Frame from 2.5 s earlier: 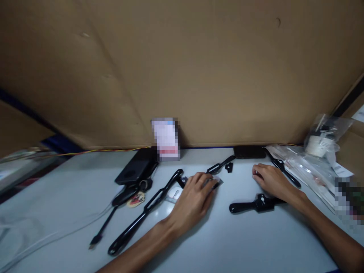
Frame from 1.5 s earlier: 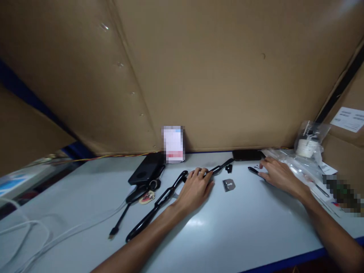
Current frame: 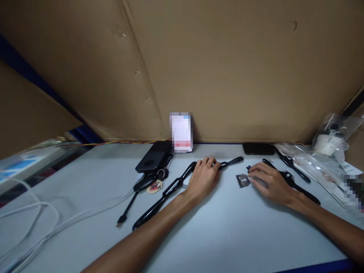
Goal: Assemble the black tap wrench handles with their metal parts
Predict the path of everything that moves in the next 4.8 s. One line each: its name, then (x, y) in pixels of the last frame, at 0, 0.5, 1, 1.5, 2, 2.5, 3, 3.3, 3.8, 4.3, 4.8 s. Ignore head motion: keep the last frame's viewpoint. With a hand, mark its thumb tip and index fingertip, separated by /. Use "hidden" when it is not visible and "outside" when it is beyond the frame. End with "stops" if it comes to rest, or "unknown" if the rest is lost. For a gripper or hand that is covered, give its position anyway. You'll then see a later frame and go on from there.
black two-grip tool handle: (221, 165) (215, 160) (252, 204) (245, 199) (245, 198) (244, 199) (244, 197) (242, 195) (247, 199) stops
slotted metal blade: (243, 180) (245, 188) (252, 186) (252, 186) (251, 186) (254, 184) (250, 181) (250, 176) (245, 187) (245, 200) (246, 202)
left hand: (218, 170)/(221, 168) (214, 162)/(216, 163) (238, 205)/(246, 211) (238, 200)/(241, 191) (241, 201)/(240, 196) (239, 204)/(239, 197) (238, 201)/(237, 195) (239, 201)/(235, 195) (240, 203)/(238, 198) (242, 205)/(238, 199) (242, 210)/(240, 197)
right hand: (252, 178)/(245, 178) (245, 195)/(242, 196) (269, 161)/(265, 163) (278, 160)/(271, 160) (250, 183)/(248, 179) (253, 189)/(247, 177) (249, 178)/(249, 173) (251, 178)/(247, 166) (245, 187)/(242, 184) (246, 205)/(239, 194) (249, 208)/(238, 193)

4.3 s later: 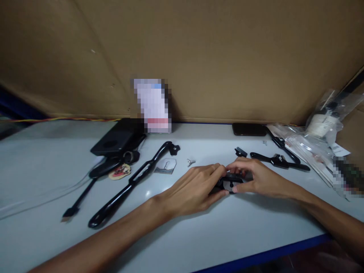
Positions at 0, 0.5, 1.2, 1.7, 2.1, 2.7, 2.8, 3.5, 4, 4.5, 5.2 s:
small black clamp plate: (241, 152) (241, 152) (241, 152) (239, 154) (235, 164) (230, 185) (230, 185) (231, 185) (230, 184) (230, 186) (230, 189)
silver thumb screw: (264, 143) (264, 143) (264, 143) (264, 143) (264, 143) (264, 143) (264, 143) (264, 142) (232, 178) (228, 183) (228, 185)
left hand: (227, 190)/(223, 183) (227, 194)/(225, 181) (225, 194)/(220, 185) (230, 197)/(221, 183) (229, 196)/(221, 182) (230, 195)/(220, 183) (230, 195)/(220, 183) (229, 193)/(221, 184) (230, 193)/(221, 183) (232, 196)/(223, 181) (232, 198)/(223, 183)
right hand: (231, 189)/(224, 178) (234, 192)/(223, 177) (243, 162)/(239, 153) (240, 156)/(240, 155) (237, 162)/(235, 160) (235, 179)/(227, 181) (235, 178)/(228, 179) (265, 143)/(262, 143) (232, 175)/(229, 182) (230, 181)/(227, 189) (229, 183)/(226, 188)

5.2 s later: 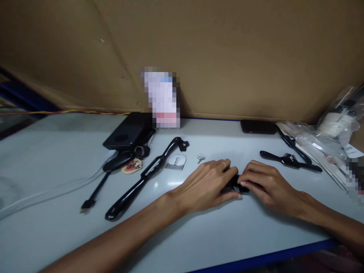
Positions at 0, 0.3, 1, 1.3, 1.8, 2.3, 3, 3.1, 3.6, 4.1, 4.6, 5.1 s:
left hand: (243, 196)/(233, 180) (243, 192)/(232, 181) (241, 190)/(234, 181) (240, 190)/(233, 182) (241, 190)/(235, 182) (243, 188)/(234, 181) (241, 188)/(235, 181) (241, 189)/(234, 182) (238, 191)/(232, 180) (239, 188)/(236, 181) (238, 190)/(235, 180) (244, 193)/(234, 181)

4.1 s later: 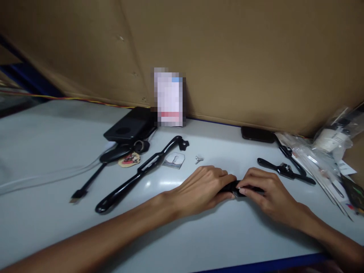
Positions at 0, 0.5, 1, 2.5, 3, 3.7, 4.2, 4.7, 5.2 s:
left hand: (234, 194)/(231, 186) (233, 196)/(231, 185) (239, 199)/(229, 186) (238, 198)/(235, 185) (238, 198)/(235, 184) (237, 199)/(232, 184) (233, 197)/(236, 178) stops
right hand: (240, 188)/(235, 194) (241, 184)/(235, 189) (240, 184)/(234, 189) (244, 196)/(236, 193) (244, 189)/(240, 190) (243, 195)/(241, 195) (246, 197)/(252, 188) (241, 195)/(247, 185) (245, 194)/(247, 190)

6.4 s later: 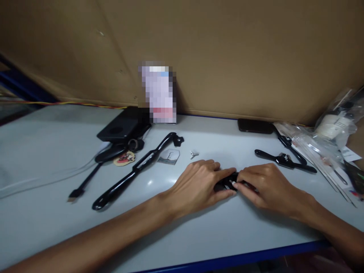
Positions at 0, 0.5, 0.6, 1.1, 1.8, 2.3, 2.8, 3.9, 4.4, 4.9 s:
black two-grip tool handle: (232, 181) (231, 181) (232, 182) (231, 182) (232, 181) (231, 182) (231, 182) (231, 180) (224, 182) (229, 179)
small black clamp plate: (233, 184) (233, 183) (233, 183) (232, 184) (233, 183) (232, 184) (232, 184) (231, 182) (224, 183) (228, 180)
silver thumb screw: (234, 184) (234, 182) (234, 183) (234, 184) (234, 182) (233, 185) (231, 187) (233, 183) (227, 184) (234, 167)
left hand: (235, 190)/(234, 171) (234, 190)/(234, 171) (234, 190)/(235, 170) (232, 190)/(235, 169) (232, 190)/(234, 170) (232, 190)/(235, 170) (232, 189)/(234, 170) (233, 189)/(228, 176) (233, 188)/(225, 181) (238, 191)/(232, 175)
right hand: (237, 183)/(239, 190) (246, 181)/(236, 184) (246, 186)/(238, 192) (244, 187)/(239, 196) (243, 183)/(238, 190) (241, 187)/(236, 194) (240, 190)/(235, 199) (234, 185)/(235, 183) (232, 185)/(233, 184) (231, 182)/(232, 186)

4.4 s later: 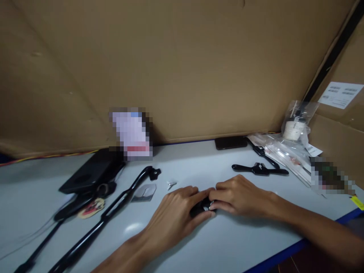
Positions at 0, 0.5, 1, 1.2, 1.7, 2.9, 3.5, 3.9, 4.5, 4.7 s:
black two-grip tool handle: (206, 205) (210, 200) (216, 171) (219, 164) (208, 157) stops
black two-grip tool handle: (117, 206) (117, 206) (117, 206) (117, 206) (110, 210) (160, 194) (159, 181) (156, 182) (161, 186) (171, 187)
slotted metal blade: (144, 193) (144, 193) (144, 193) (144, 193) (144, 193) (189, 202) (207, 189) (207, 189) hidden hidden
small black clamp plate: (206, 206) (210, 202) (218, 172) (219, 165) (208, 157) stops
small black clamp plate: (154, 174) (154, 174) (154, 174) (154, 174) (154, 174) (154, 174) (154, 174) (154, 174) (196, 177) (211, 174)
silver thumb screw: (208, 207) (214, 186) (219, 171) (220, 164) (207, 157) stops
left hand: (214, 209)/(207, 204) (218, 212)/(213, 195) (206, 190)/(208, 171) (190, 175)/(193, 164) (147, 162)/(147, 160) (187, 175)/(190, 164) (179, 169)/(183, 162) (172, 169)/(174, 166) (179, 177)/(182, 178) (189, 179)/(194, 180)
right hand: (211, 206)/(214, 205) (210, 204)/(213, 208) (221, 171)/(220, 169) (225, 166)/(222, 166) (214, 185)/(209, 166) (200, 227)/(190, 202) (254, 140)/(251, 142) (247, 147)/(243, 150) (203, 221)/(192, 190) (213, 198)/(208, 186)

